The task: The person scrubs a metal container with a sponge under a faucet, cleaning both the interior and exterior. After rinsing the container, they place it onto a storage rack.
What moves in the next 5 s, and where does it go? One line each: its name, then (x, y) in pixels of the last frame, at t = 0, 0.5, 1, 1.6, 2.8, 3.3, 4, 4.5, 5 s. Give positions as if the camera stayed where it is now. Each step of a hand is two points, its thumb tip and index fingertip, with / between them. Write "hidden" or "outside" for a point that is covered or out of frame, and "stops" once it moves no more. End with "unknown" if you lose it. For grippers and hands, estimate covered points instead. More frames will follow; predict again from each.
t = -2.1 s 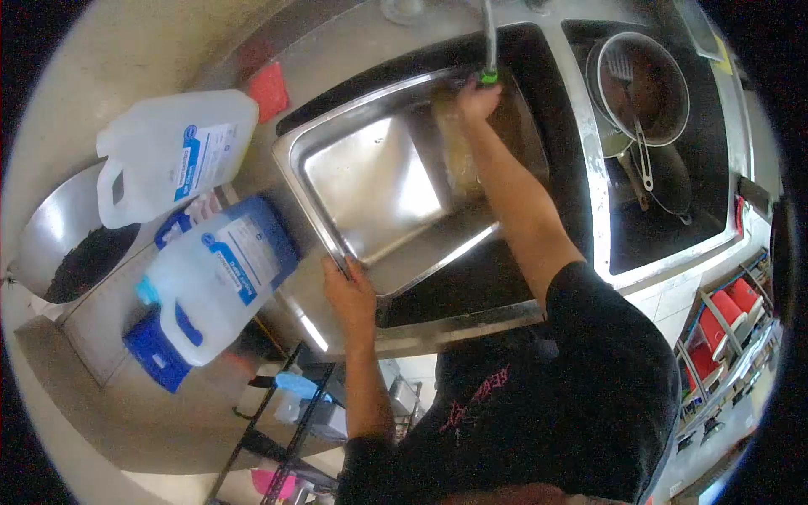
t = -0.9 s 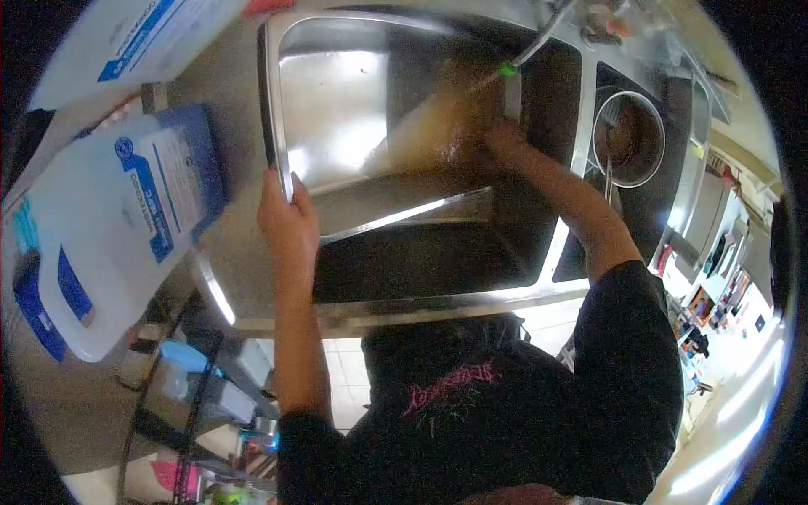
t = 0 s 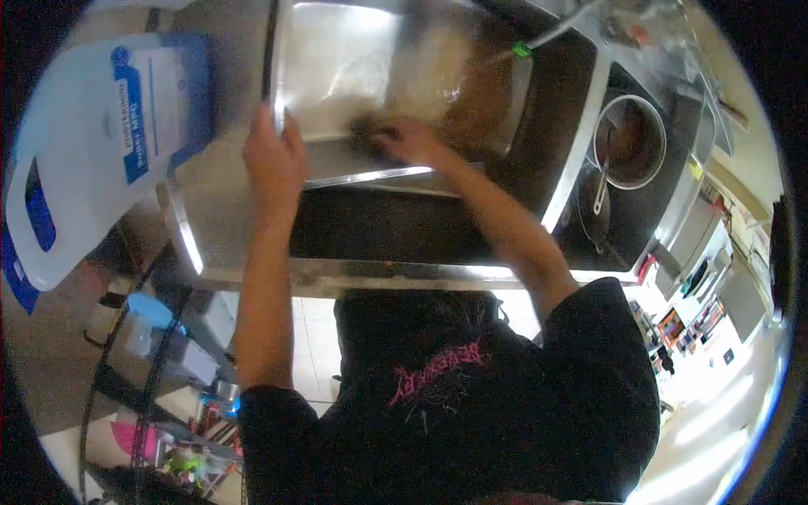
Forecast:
deep rectangular steel container: (394, 82) (409, 96) (411, 101) (407, 81) (404, 69) (409, 71) (404, 63) (419, 70) (398, 85)
dark steel wool scrubber: (366, 129) (494, 157) (476, 165) (424, 126) (417, 123) (460, 129) (321, 13) (295, 124) (235, 127)
left hand: (286, 115)/(277, 108) (287, 116)/(278, 112) (289, 118)/(280, 116) (287, 113)/(278, 115) (285, 114)/(277, 109) (289, 110)/(278, 103) (287, 107)/(278, 104) (256, 118)/(260, 110) (199, 137)/(236, 109)
right hand: (381, 138)/(383, 128) (475, 166)/(489, 152) (472, 174)/(484, 163) (432, 127)/(432, 124) (420, 126)/(421, 113) (450, 118)/(456, 114) (319, 16)/(333, 6) (290, 89)/(284, 97) (280, 133)/(248, 112)

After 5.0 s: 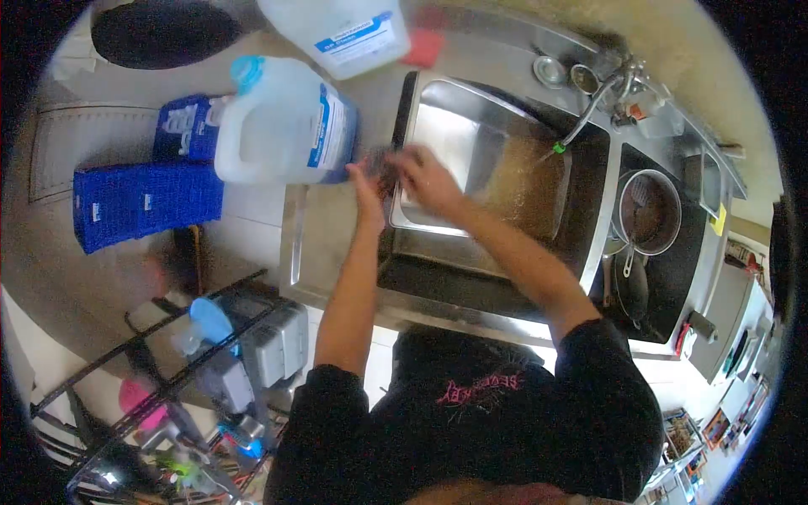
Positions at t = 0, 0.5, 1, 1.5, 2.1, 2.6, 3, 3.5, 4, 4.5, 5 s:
deep rectangular steel container: (477, 162) (489, 181) (553, 214) (545, 272) (520, 202) (551, 176) (565, 227) (513, 241) (516, 235) (589, 306) (575, 408)
dark steel wool scrubber: (383, 164) (468, 198) (544, 224) (638, 265) (702, 177) (724, 176) (494, 281) (587, 176) (582, 155) (581, 195) (609, 260)
left hand: (354, 164)/(378, 158) (441, 228)/(452, 231) (471, 160)/(466, 127) (474, 100)/(464, 114) (394, 234)/(379, 190) (411, 229)/(416, 185) (439, 216)/(460, 235) (402, 219)/(423, 240) (429, 214)/(415, 231) (632, 251)/(597, 246) (640, 377)/(604, 355)
right hand: (407, 176)/(394, 157) (454, 199)/(461, 185) (579, 233)/(564, 216) (631, 300)/(610, 249) (702, 172)/(701, 172) (726, 181)/(725, 166) (535, 273)/(535, 241) (570, 199)/(574, 167) (585, 162)/(579, 153) (582, 208)/(582, 200) (609, 280)/(612, 268)

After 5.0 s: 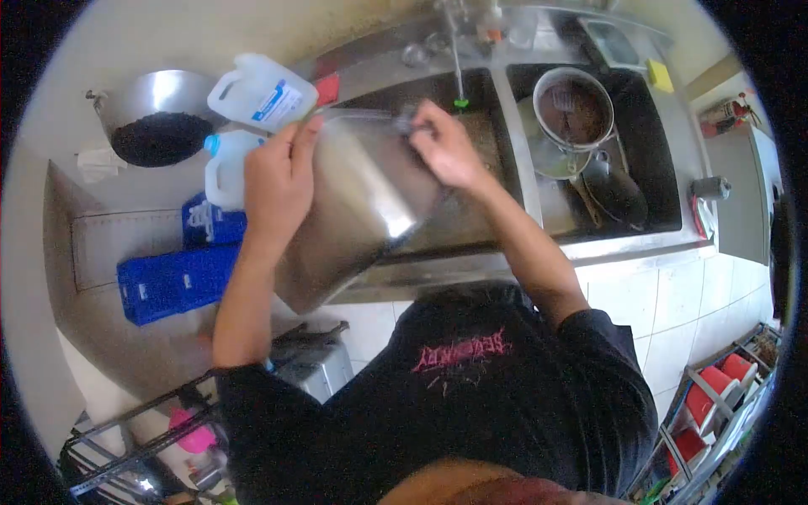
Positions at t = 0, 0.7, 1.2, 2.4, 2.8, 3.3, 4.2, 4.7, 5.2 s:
deep rectangular steel container: (360, 202) (305, 214) (414, 100) (402, 134) (362, 181) (381, 188) (354, 181) (367, 211) (371, 201)
dark steel wool scrubber: (408, 122) hidden hidden (456, 25) (315, 119) (385, 115) (392, 139) (456, 154) (493, 139)
left hand: (318, 128)/(311, 142) (126, 319)/(143, 296) (262, 146)/(272, 150) (274, 160)/(296, 155) (284, 170)/(285, 172) (290, 167)/(297, 173) (249, 157)/(269, 160) (271, 178)/(293, 180) (303, 159)/(307, 171)
right hand: (423, 135)/(427, 128) (459, 76)/(449, 74) outside (473, 34)/(470, 30) (383, 97)/(388, 75) (415, 130)/(412, 107) (396, 167)/(401, 148) (459, 146)/(459, 146) (463, 139)/(459, 136)

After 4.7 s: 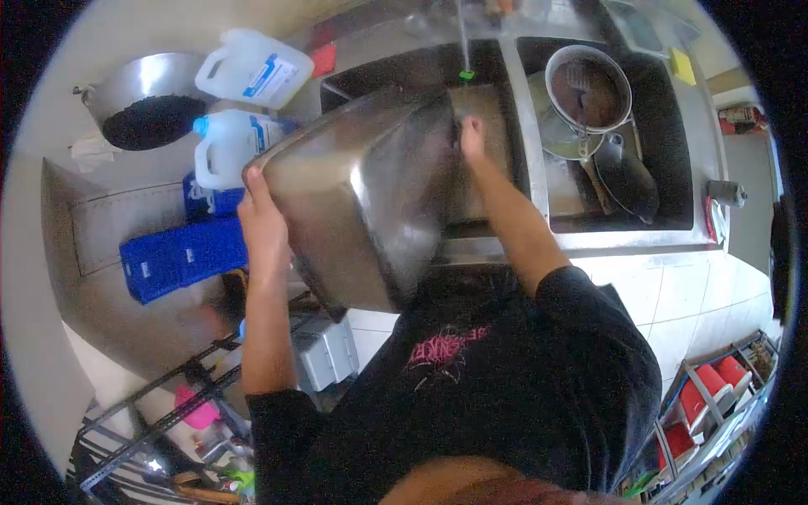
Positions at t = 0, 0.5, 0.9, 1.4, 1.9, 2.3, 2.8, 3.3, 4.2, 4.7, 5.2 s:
deep rectangular steel container: (360, 196) (359, 186) (376, 161) (408, 127) (393, 119) (408, 119) (409, 128) stops
dark steel wool scrubber: (458, 134) (496, 135) (642, 22) outside hidden hidden hidden hidden hidden hidden hidden
flexible faucet spout with green tip: (463, 38) (463, 38) (463, 38) (461, 32) (431, 28) (442, 32) (446, 32) (458, 40) (468, 46) (459, 34) (413, 22)
left hand: (252, 171)/(278, 167) (284, 148)/(293, 157) (330, 106)/(321, 112) (362, 126)/(375, 122) (320, 176)/(331, 168) (331, 167)/(339, 162) (427, 99)/(433, 103) (446, 54)/(457, 60) (455, 80)/(473, 95) (436, 96)/(442, 95) (395, 112)/(399, 114)
right hand: (464, 121)/(464, 121) (465, 121)/(461, 116) (634, 11)/(637, 16) (468, 59)/(475, 56) (407, 45)/(401, 51) (424, 50)/(420, 57) (427, 53)/(426, 62) (444, 60)/(444, 68) (451, 91)/(448, 93) (444, 61)/(449, 67) (382, 36)/(375, 42)

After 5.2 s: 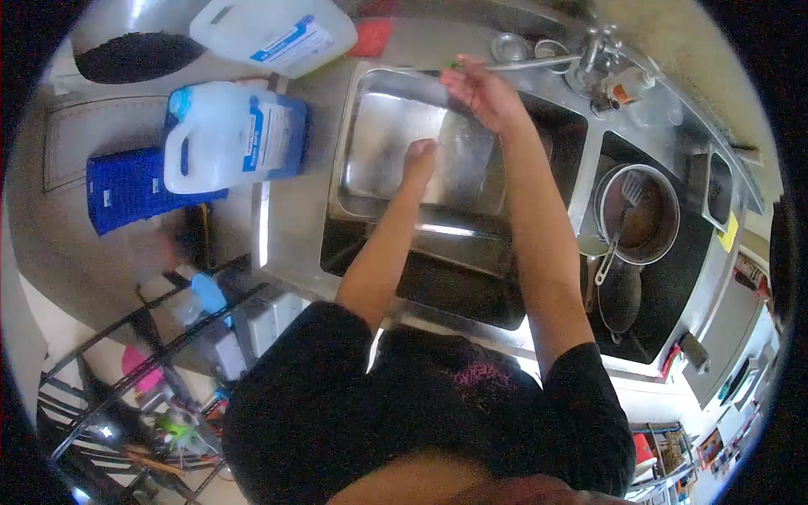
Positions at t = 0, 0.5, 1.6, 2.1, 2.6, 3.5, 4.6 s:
deep rectangular steel container: (427, 151) (427, 151) (442, 153) (446, 149) (448, 152) (440, 154) (435, 160)
flexible faucet spout with green tip: (520, 66) (517, 67) (522, 70) (524, 57) (544, 83) (570, 116) (566, 107)
left hand: (433, 144)/(435, 145) (391, 155)/(388, 148) (343, 124)/(338, 120) (365, 69)/(355, 65) (360, 61)/(357, 76) (350, 156)/(337, 141) (347, 172)/(333, 164)
right hand: (471, 62)/(456, 62) (469, 67)/(458, 66) (475, 68)/(462, 63) (463, 46)/(453, 42) (497, 97)/(490, 99) (554, 156)/(555, 162) (543, 155)/(546, 158)

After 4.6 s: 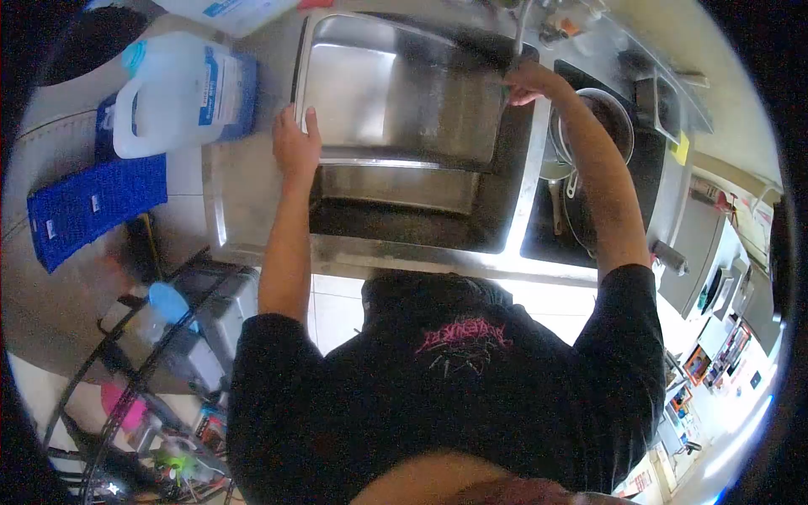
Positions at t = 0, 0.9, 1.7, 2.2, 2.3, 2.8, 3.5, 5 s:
deep rectangular steel container: (398, 93) (404, 96) (417, 96) (419, 95) (419, 95) (415, 97) (414, 107) (451, 157)
flexible faucet spout with green tip: (519, 38) (497, 23) (499, 19) (499, 24) (500, 30) (501, 19) (478, 12) (531, 37)
left hand: (312, 110)/(293, 107) (287, 110)/(290, 110) (318, 79)/(296, 83) (386, 57)/(384, 70) (353, 61)/(343, 73) (307, 85)/(292, 106) (320, 102)/(305, 102) (359, 221)/(371, 220)
right hand: (501, 81)/(503, 85) (469, 41)/(457, 45) (468, 25)/(453, 29) (465, 36)/(449, 42) (469, 45)/(454, 52) (464, 26)/(448, 27) (444, 10)/(429, 11) (503, 63)/(493, 66)

